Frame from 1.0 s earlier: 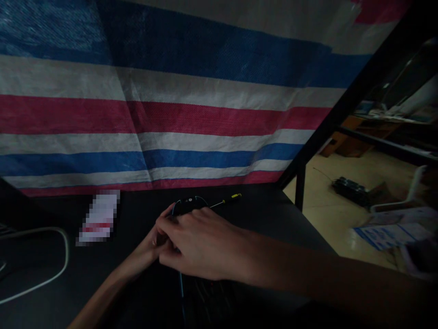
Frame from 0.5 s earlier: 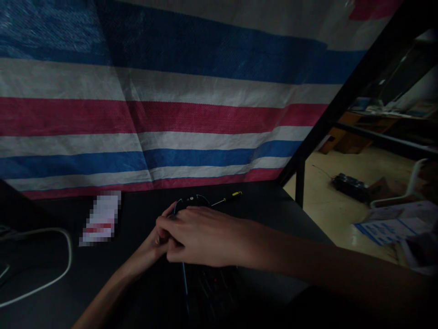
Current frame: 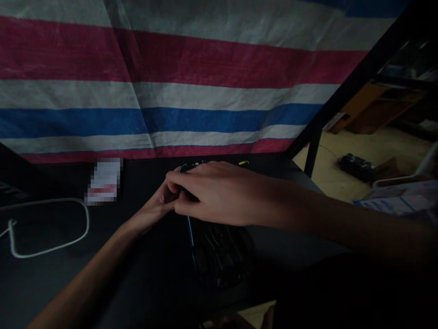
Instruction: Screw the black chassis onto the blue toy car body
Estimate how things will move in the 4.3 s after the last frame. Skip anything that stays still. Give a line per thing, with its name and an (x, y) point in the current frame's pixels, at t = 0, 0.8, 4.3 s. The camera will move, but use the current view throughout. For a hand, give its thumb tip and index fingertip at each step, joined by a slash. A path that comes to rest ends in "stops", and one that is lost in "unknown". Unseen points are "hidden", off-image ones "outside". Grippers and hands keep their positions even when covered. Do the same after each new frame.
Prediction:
left hand: (186, 203)/(188, 185) (190, 202)/(184, 169) (185, 205)/(186, 176)
right hand: (180, 200)/(178, 199) (195, 206)/(196, 207) (178, 202)/(170, 205)

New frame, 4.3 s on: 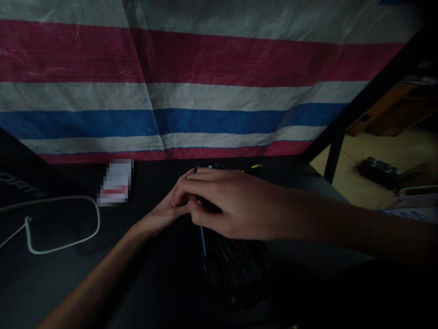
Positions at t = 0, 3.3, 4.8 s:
right hand: (193, 205)/(184, 208) (186, 204)/(181, 213) (212, 205)/(191, 219)

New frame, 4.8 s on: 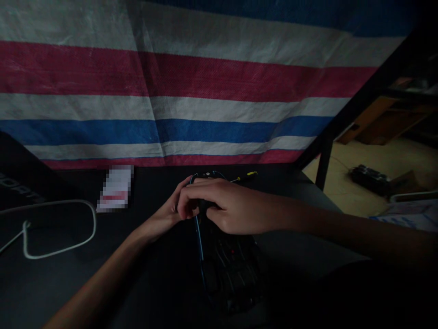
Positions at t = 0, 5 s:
blue toy car body: (201, 243) (194, 228)
right hand: (211, 211)/(191, 224) (266, 209)/(257, 196)

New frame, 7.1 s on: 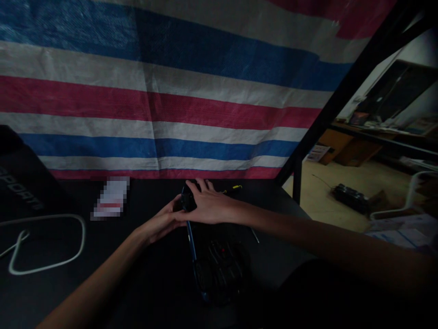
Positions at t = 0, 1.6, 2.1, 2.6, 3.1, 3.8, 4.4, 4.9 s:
black toy car chassis: (214, 239) (251, 232) (248, 228) stops
right hand: (175, 218)/(187, 180) (250, 207)/(246, 202) (251, 209)/(245, 203) (250, 207)/(245, 203) (251, 207)/(247, 202) stops

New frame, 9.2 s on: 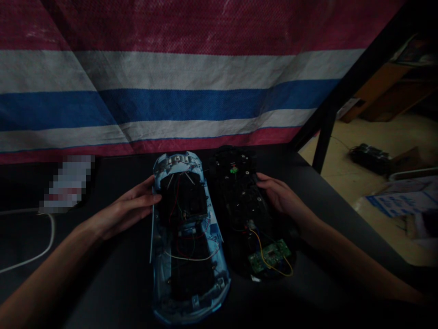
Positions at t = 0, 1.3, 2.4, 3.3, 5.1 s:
black toy car chassis: (249, 211) (250, 211) (250, 210) (251, 211) (295, 255)
right hand: (254, 184)/(247, 177) (256, 185)/(249, 176) (256, 184)/(250, 175) (256, 184)/(246, 176) (307, 237)/(250, 218)

